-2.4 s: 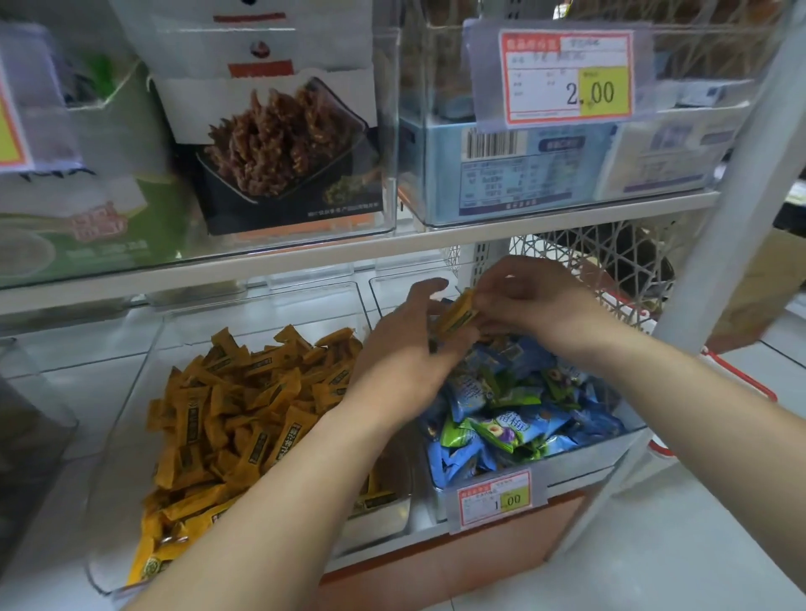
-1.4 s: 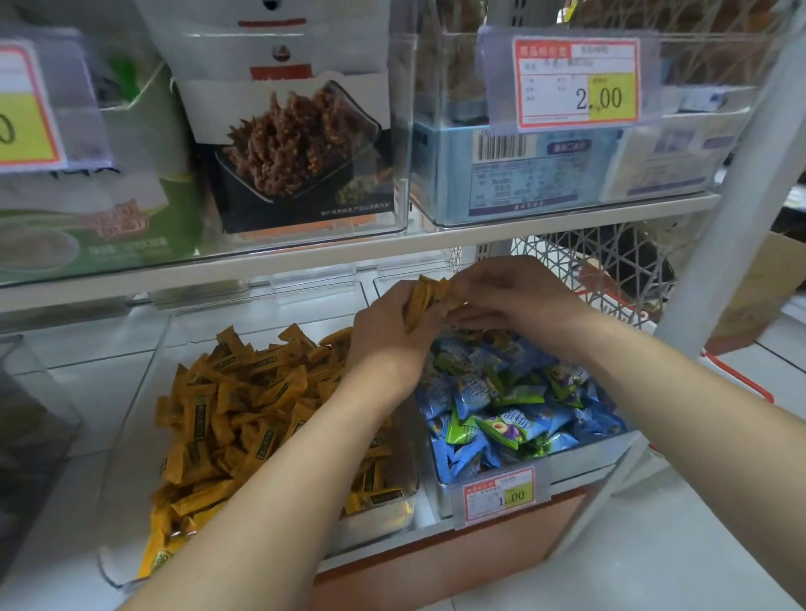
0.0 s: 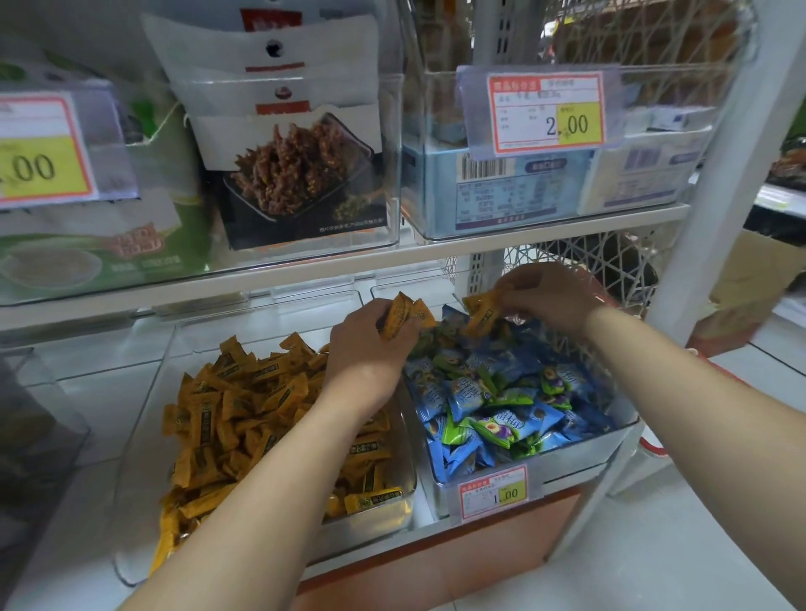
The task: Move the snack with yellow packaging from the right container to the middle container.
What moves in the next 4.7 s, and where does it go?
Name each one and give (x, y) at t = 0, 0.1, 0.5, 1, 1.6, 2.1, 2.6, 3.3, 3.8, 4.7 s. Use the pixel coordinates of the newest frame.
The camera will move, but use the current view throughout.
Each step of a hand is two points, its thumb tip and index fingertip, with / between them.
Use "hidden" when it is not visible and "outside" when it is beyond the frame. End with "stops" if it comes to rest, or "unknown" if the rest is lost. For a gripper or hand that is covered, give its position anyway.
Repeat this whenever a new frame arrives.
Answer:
yellow snack packet: (397, 315) (395, 314) (392, 303) (310, 331) hidden hidden hidden hidden hidden hidden
yellow snack packet: (422, 315) (422, 314) (421, 298) (339, 333) hidden hidden hidden hidden hidden hidden
yellow snack packet: (482, 314) (478, 317) (438, 338) (375, 360) hidden hidden hidden hidden hidden hidden
yellow snack packet: hidden hidden hidden hidden hidden hidden hidden (401, 319) (386, 314) (341, 349)
left hand: (413, 313)/(405, 334) (415, 313)/(407, 329) (413, 295)/(408, 303) (361, 338)/(332, 330) (443, 371)/(430, 347) (463, 405)/(462, 374) (464, 399)/(459, 375) (404, 315)/(403, 309) (384, 313)/(381, 309) (364, 338)/(346, 306)
right hand: (499, 304)/(495, 294) (495, 302)/(493, 295) (463, 323)/(461, 319) (396, 333)/(391, 333) (449, 347)/(439, 334) (462, 325)/(458, 322) (448, 353)/(443, 330) (442, 353)/(442, 355) (465, 343)/(467, 328) (404, 321)/(392, 309)

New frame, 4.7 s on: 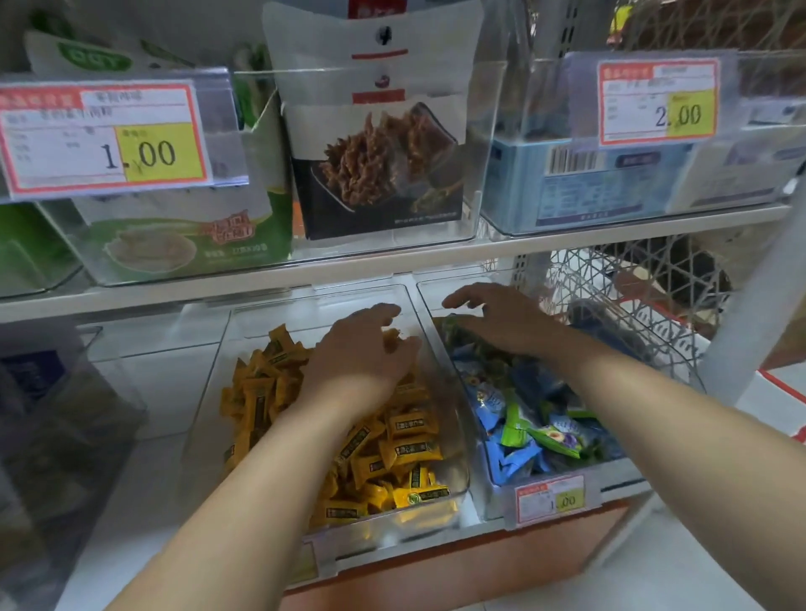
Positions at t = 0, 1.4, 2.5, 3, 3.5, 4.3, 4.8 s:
yellow snack packet: hidden hidden (446, 308) (455, 304) (454, 328) (419, 324) hidden
yellow snack packet: hidden hidden hidden (540, 308) (582, 289) (449, 304) hidden
left hand: (418, 333)/(399, 301) (463, 359)/(445, 313) (466, 360)/(447, 316) (545, 370)/(536, 295) (550, 391)/(541, 350) (455, 330)/(440, 295) (450, 366)/(440, 320)
right hand: (452, 318)/(441, 305) (442, 362)/(445, 336) (470, 334)/(450, 313) (512, 334)/(530, 333) (561, 296)/(565, 299) (483, 290)/(477, 313) (471, 319)/(460, 293)

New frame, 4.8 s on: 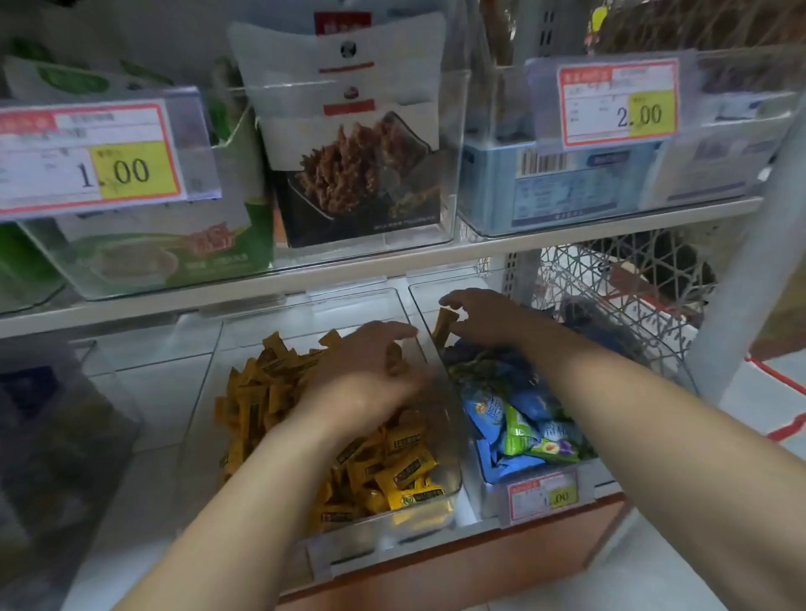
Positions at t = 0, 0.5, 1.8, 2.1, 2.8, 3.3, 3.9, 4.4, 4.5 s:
yellow snack packet: hidden hidden hidden (442, 353) (377, 352) hidden hidden hidden hidden
left hand: (426, 369)/(417, 327) (419, 356)/(418, 338) (446, 373)/(437, 346) (446, 370)/(436, 343) (384, 352)/(377, 345) (446, 374)/(421, 336) (445, 375)/(425, 336) (443, 375)/(420, 333) (444, 364)/(420, 315)
right hand: (449, 326)/(439, 303) (453, 319)/(453, 325) (436, 388)/(441, 381) (439, 347)/(444, 343) (457, 321)/(455, 327) (413, 359)/(412, 347) (414, 362)/(409, 348) (424, 326)/(435, 319) (437, 322)/(448, 324)

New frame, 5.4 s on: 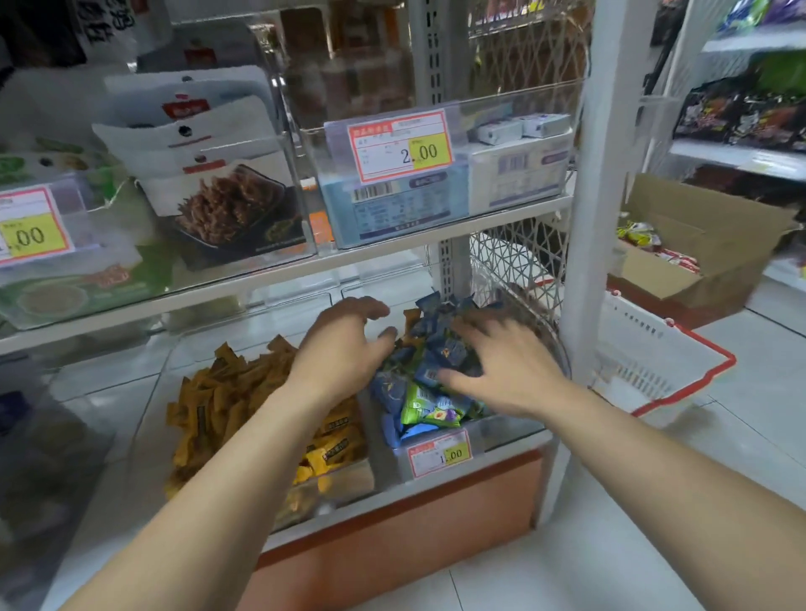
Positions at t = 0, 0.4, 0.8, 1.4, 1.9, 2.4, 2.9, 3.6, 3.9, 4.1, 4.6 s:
yellow snack packet: (412, 322) (412, 324) (413, 325) (413, 326) (392, 299) (291, 346) hidden hidden hidden hidden hidden
yellow snack packet: hidden hidden hidden hidden hidden hidden hidden (375, 320) (292, 357) hidden hidden
left hand: (394, 328)/(387, 308) (426, 324)/(417, 291) (418, 346)/(420, 320) (422, 326)/(413, 310) (388, 281)/(387, 280) (306, 334)/(293, 319) (408, 338)/(404, 325) (354, 302)/(363, 300) (287, 351)/(284, 348) (350, 311)/(352, 309) (413, 337)/(404, 339)
right hand: (437, 370)/(449, 322) (421, 384)/(425, 338) (432, 380)/(433, 343) (430, 379)/(434, 343) (431, 376)/(435, 350) (423, 377)/(425, 344) (421, 384)/(422, 345) (423, 382)/(424, 345) (421, 382)/(423, 346) (422, 382)/(424, 346) (427, 381)/(431, 343)

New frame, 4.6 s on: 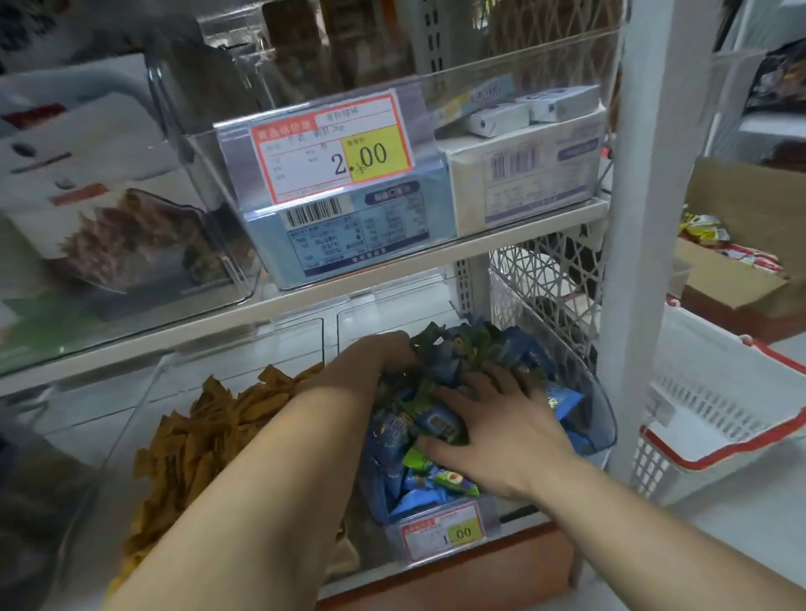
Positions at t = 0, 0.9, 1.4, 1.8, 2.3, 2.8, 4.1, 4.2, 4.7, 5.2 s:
yellow snack packet: hidden hidden hidden (417, 402) (401, 389) (381, 373) hidden hidden hidden hidden
yellow snack packet: hidden hidden hidden hidden hidden hidden (396, 368) (400, 346) (324, 389) (283, 414)
left hand: (420, 367)/(410, 368) (428, 355)/(421, 344) (315, 399)/(303, 374) (387, 461)/(377, 442) (412, 486)/(407, 458) (360, 391)/(345, 374) (395, 479)/(390, 452) (399, 456)/(393, 435) (318, 387)/(303, 378) (308, 422)/(305, 390)
right hand: (421, 439)/(434, 382) (423, 436)/(434, 387) (387, 430)/(380, 388) (440, 396)/(448, 371) (409, 404)/(397, 400) (389, 340)/(382, 347) (411, 362)/(396, 359) (422, 344)/(405, 339) (397, 393)/(383, 375) (384, 405)/(394, 412)

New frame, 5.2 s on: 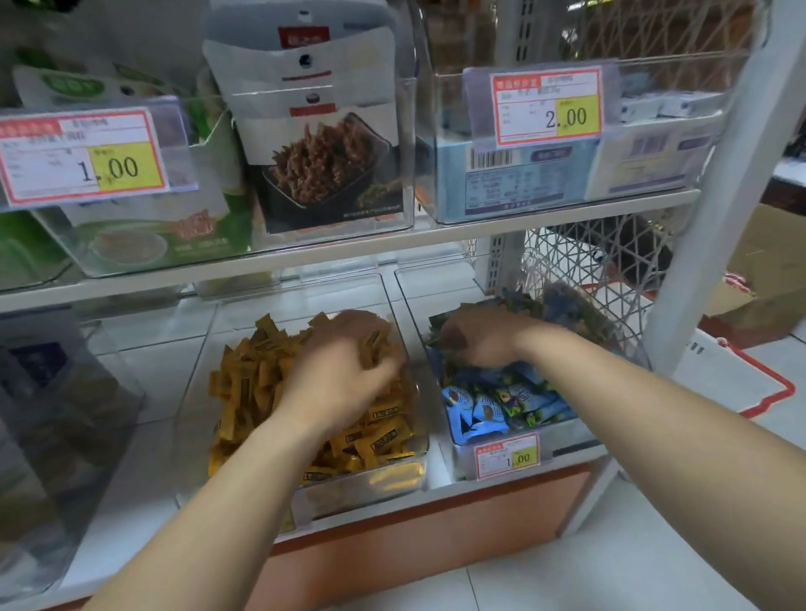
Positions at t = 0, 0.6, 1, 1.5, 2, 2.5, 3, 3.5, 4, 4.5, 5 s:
yellow snack packet: hidden (455, 350) (415, 308) (388, 351) hidden hidden hidden hidden hidden hidden hidden
yellow snack packet: hidden hidden hidden hidden (462, 322) (438, 323) hidden hidden hidden hidden hidden
yellow snack packet: hidden hidden hidden hidden hidden hidden hidden hidden (436, 358) (392, 314) hidden
left hand: (404, 352)/(392, 328) (441, 370)/(433, 342) (418, 320)/(416, 300) (425, 359)/(411, 326) (462, 376)/(452, 353) (446, 315)/(429, 311) (428, 352)/(417, 325) (446, 371)/(441, 351) (443, 376)/(443, 347) (402, 318)/(399, 299) (445, 352)/(434, 342)
right hand: (449, 352)/(455, 359) (464, 330)/(464, 332) (450, 299)/(447, 294) (450, 354)/(436, 358) (468, 300)/(470, 302) (464, 316)/(465, 314) (428, 361)/(427, 350) (428, 341)/(427, 344) (433, 341)/(437, 340) (443, 294)/(443, 301) (494, 339)/(506, 339)

